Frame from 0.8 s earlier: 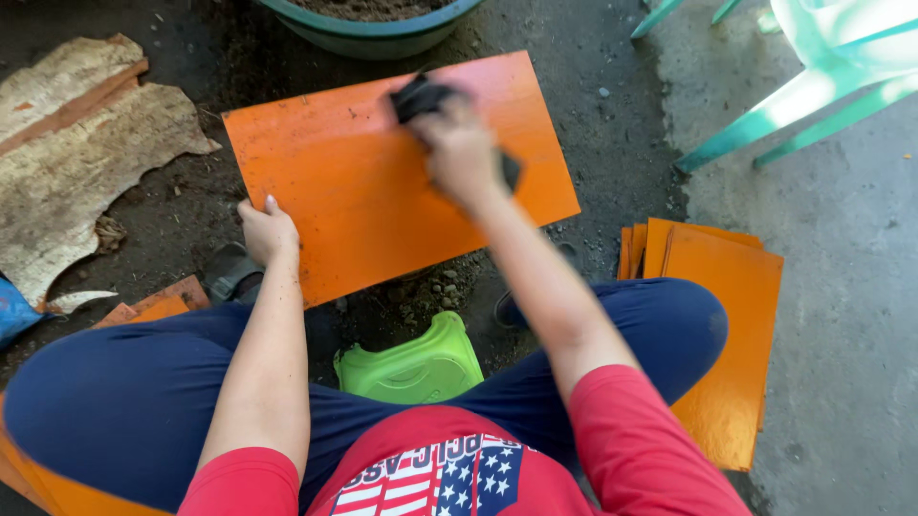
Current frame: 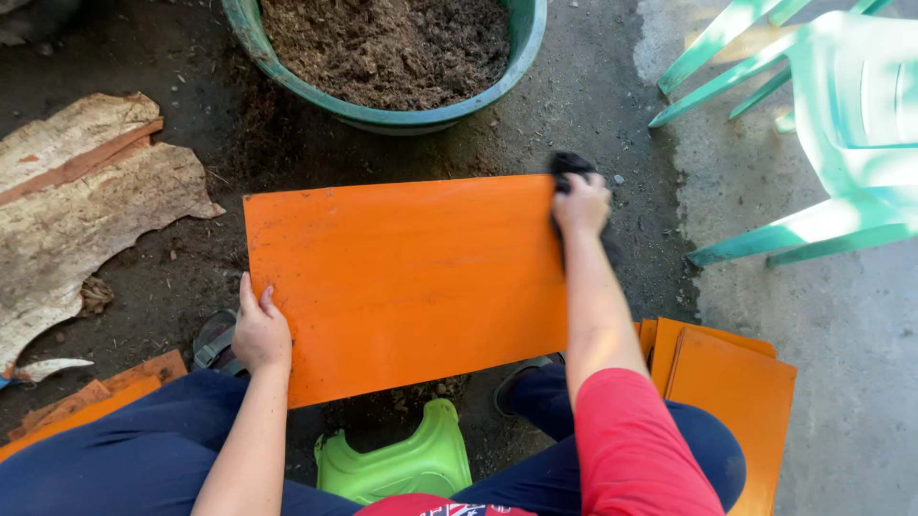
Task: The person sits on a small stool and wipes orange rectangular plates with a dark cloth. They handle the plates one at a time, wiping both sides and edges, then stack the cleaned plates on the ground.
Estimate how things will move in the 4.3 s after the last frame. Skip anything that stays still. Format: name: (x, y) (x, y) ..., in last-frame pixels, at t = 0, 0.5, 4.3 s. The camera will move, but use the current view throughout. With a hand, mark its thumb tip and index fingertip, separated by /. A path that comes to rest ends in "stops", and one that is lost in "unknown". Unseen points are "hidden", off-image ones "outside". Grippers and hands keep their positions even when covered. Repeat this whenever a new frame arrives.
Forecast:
orange rectangular plate: (416, 287) (418, 266) (406, 271)
dark cloth: (577, 193) (534, 202) (463, 278)
right hand: (562, 194)/(565, 178) (550, 219)/(538, 197) (544, 263)/(561, 231)

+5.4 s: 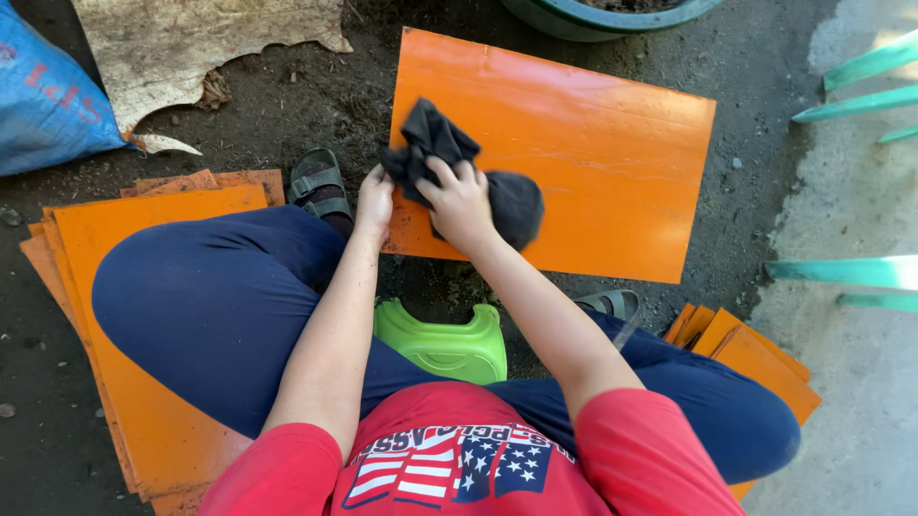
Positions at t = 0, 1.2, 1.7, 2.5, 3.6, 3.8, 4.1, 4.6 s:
orange rectangular plate: (548, 158) (552, 214) (549, 181) (526, 183) (526, 186) (530, 188) (538, 182) (519, 189)
dark cloth: (462, 175) (523, 232) (474, 254) (482, 189) (600, 147) (457, 166) (501, 104) (665, 191)
left hand: (394, 157)/(410, 156) (386, 143)/(414, 152) (395, 137)/(412, 141) (384, 145)/(359, 146) (387, 141)/(363, 142) (376, 150)/(365, 153) (366, 153)/(361, 150) (363, 153)/(360, 148)
right hand: (440, 203)/(424, 185) (492, 227)/(483, 209) (445, 284)/(434, 276) (437, 214)/(442, 175) (556, 149)/(573, 119) (425, 182)/(419, 156) (466, 123)/(458, 95) (637, 173)/(649, 155)

